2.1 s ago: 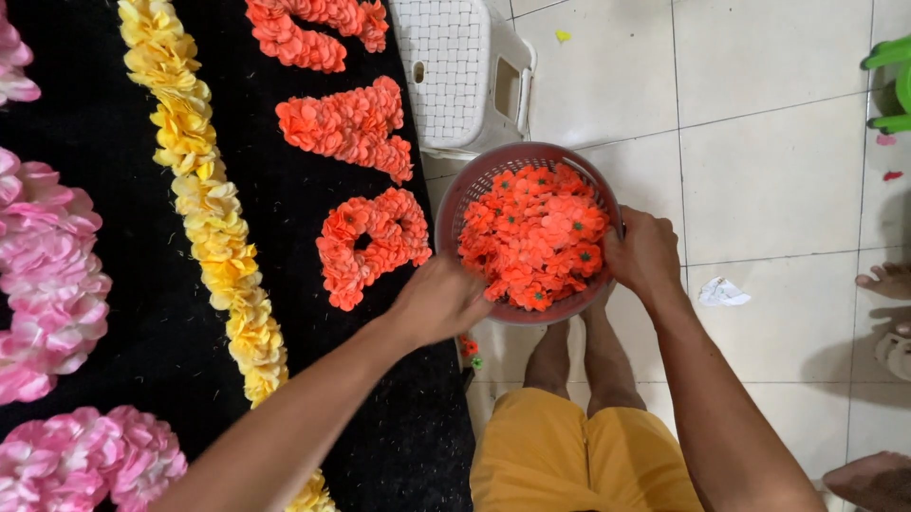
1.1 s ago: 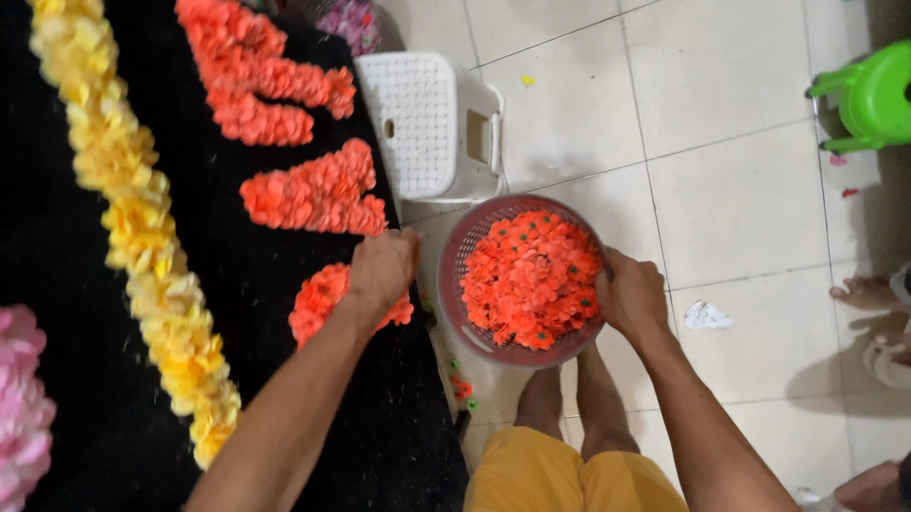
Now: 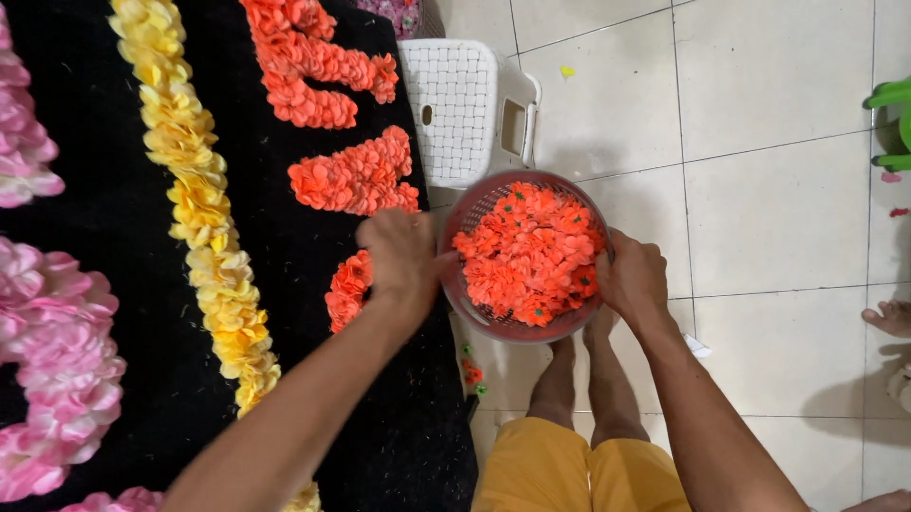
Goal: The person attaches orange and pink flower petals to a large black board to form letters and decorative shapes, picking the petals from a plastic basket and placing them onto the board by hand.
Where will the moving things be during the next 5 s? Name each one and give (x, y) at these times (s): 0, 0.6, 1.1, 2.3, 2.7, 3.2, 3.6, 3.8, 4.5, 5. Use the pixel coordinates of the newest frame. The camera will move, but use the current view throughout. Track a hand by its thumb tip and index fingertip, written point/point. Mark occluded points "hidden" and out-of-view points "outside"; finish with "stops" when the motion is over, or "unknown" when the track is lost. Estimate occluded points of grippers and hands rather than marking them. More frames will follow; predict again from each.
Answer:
maroon plastic basket of orange flowers: (525, 256) (512, 253) (498, 258) (546, 245) (540, 260) (518, 253) (534, 249) (533, 250) (550, 240) (536, 228)
left hand: (448, 265)/(409, 229) (431, 329)/(389, 301) (492, 274)/(479, 266) (525, 229)/(505, 190) (402, 246)/(390, 246) (546, 232)/(528, 225) (360, 263)/(344, 231) (388, 237)/(376, 227) (394, 141)/(373, 126) (561, 203)/(541, 194)
right hand: (600, 253)/(601, 235) (589, 252)/(585, 232) (579, 251)/(573, 233) (621, 242)/(617, 224) (612, 247)/(611, 227) (602, 240)/(597, 226) (616, 242)/(614, 230) (616, 241)/(611, 225) (632, 233)/(629, 217) (631, 226)/(628, 208)

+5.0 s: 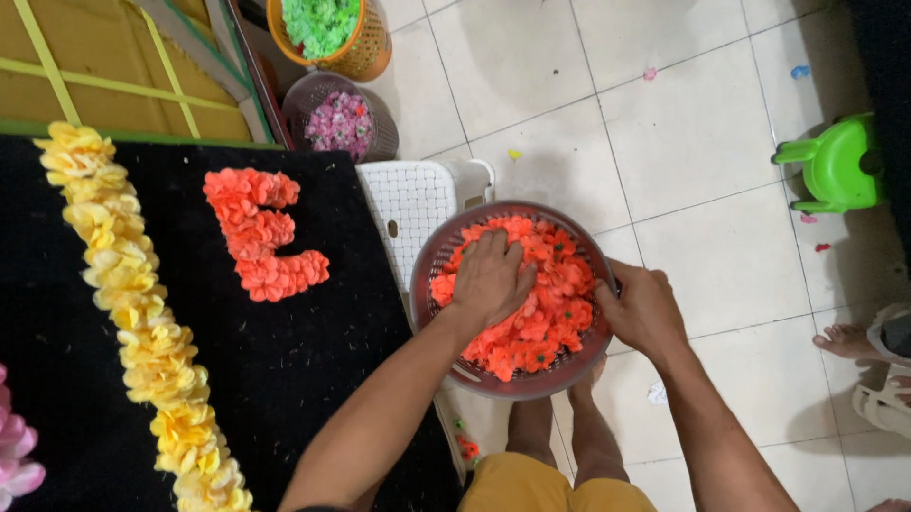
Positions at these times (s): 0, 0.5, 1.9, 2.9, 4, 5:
maroon plastic basket of orange flowers: (512, 300) (519, 308) (503, 299) (462, 334) outside outside
left hand: (532, 273)/(512, 266) (331, 287)/(312, 260) (430, 247)/(418, 243) (415, 277)/(414, 272) (554, 436)/(525, 419) (580, 431)/(556, 413)
right hand: (603, 289)/(597, 269) (601, 287)/(597, 267) (596, 288)/(591, 272) (600, 288)/(595, 282) (570, 359)/(575, 362) (592, 330)/(607, 336)

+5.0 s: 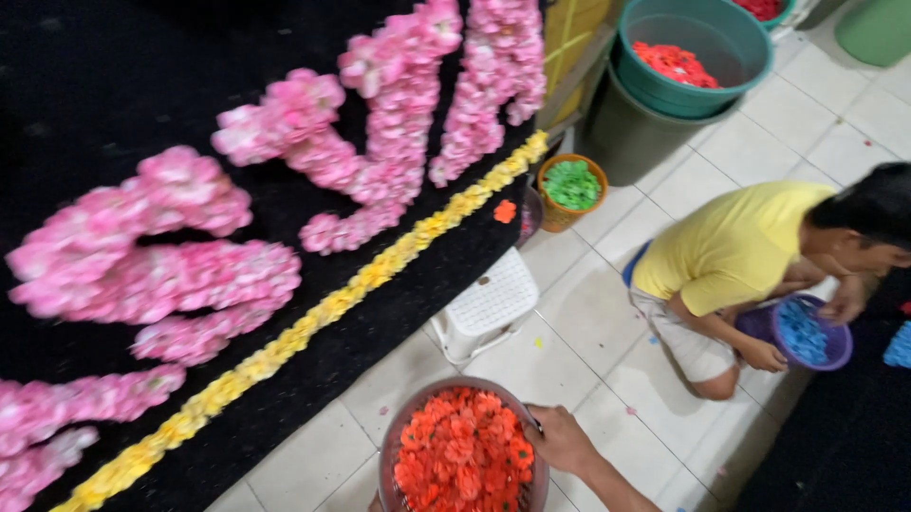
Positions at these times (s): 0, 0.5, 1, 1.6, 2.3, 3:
maroon plastic basket of orange flowers: (464, 452) (479, 379) (505, 394) (520, 255) (520, 255) hidden
single orange fabric flower: (504, 210) (504, 210) (504, 210) (504, 210) (517, 281) hidden
left hand: (419, 473)/(408, 453) (433, 453)/(417, 424) (415, 432)/(409, 405) (446, 206)/(422, 193) (527, 310)/(519, 299) outside
right hand: (526, 425)/(529, 436) (535, 394)/(530, 400) (559, 408)/(557, 414) (542, 328)/(546, 327) (535, 290)/(533, 292) (479, 438)/(479, 434)

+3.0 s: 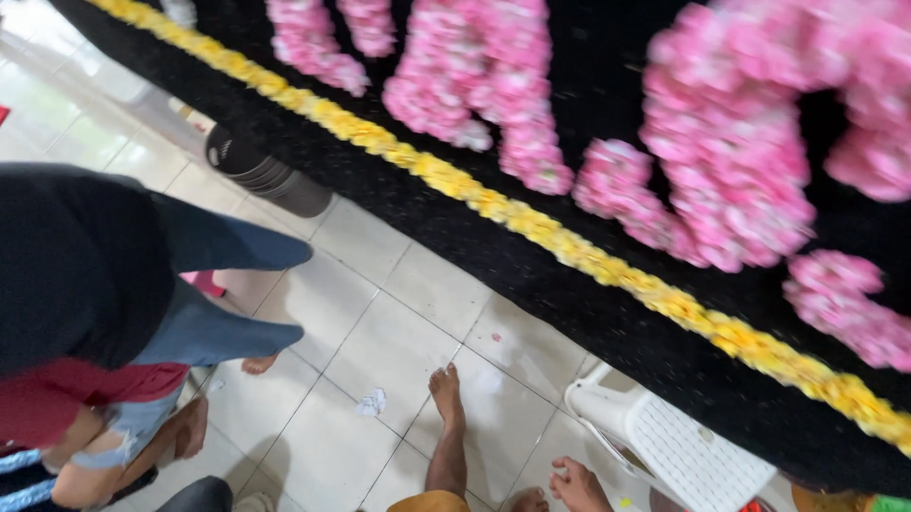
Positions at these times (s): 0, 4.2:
left hand: (429, 398)/(444, 360) (398, 345)/(398, 337)
right hand: (553, 470)/(554, 467) (618, 365)/(608, 334)

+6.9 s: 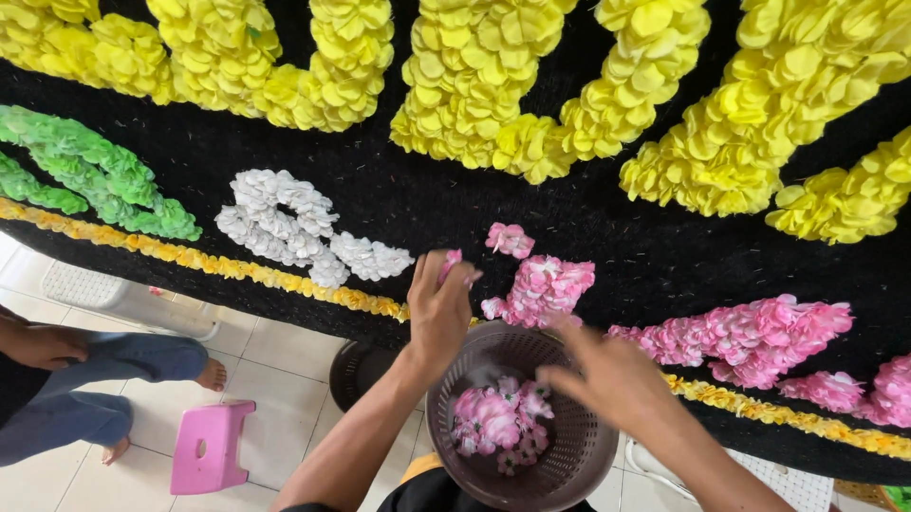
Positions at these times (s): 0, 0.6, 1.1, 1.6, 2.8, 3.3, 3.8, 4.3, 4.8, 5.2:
brown plastic basket for pink flowers: (521, 417) (521, 417) (521, 417) (521, 417) (591, 466) (620, 458) (636, 477) stops
left hand: (463, 275)/(473, 288) (514, 289)/(521, 299) (506, 306)/(526, 305) (504, 319)/(495, 312) (530, 393)/(547, 367) (549, 391)/(551, 360) (551, 305)/(523, 303) (589, 401)/(564, 373) (543, 366)/(571, 386) (588, 324)/(546, 297)
right hand: (541, 372)/(549, 310) (536, 343)/(545, 289) (535, 355)/(540, 314) (526, 365)/(535, 327) (689, 333)/(688, 314) (605, 353)/(605, 343) (607, 367)/(601, 354) (583, 344)/(583, 338) (819, 377)/(888, 341) (704, 468)/(699, 407)

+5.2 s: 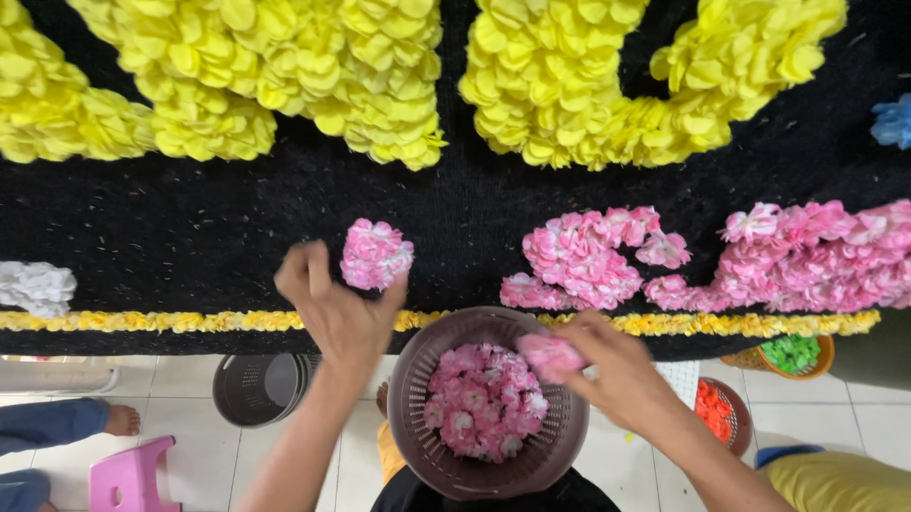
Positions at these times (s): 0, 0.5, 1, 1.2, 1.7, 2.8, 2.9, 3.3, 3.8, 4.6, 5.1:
brown plastic basket for pink flowers: (488, 402) (488, 402) (488, 402) (488, 402) (488, 402) (488, 402) (488, 402) (488, 402) (488, 402) (639, 419) (664, 388)
left hand: (410, 267)/(343, 251) (384, 269)/(372, 278) (449, 339)/(419, 318) (391, 284)/(395, 280) (513, 330)/(505, 285) (483, 413)/(488, 397) (465, 395)/(470, 367) (554, 280)/(565, 280) (474, 416)/(491, 363) (567, 375)/(566, 350) (568, 351)/(573, 336)
right hand: (559, 377)/(550, 320) (582, 289)/(596, 288) (542, 288)/(577, 263) (555, 277)/(542, 289) (582, 303)/(586, 270) (528, 423)/(520, 381) (532, 394)/(523, 345) (539, 381)/(531, 368) (632, 291)/(629, 291) (731, 339)/(735, 321) (696, 273)/(721, 266)

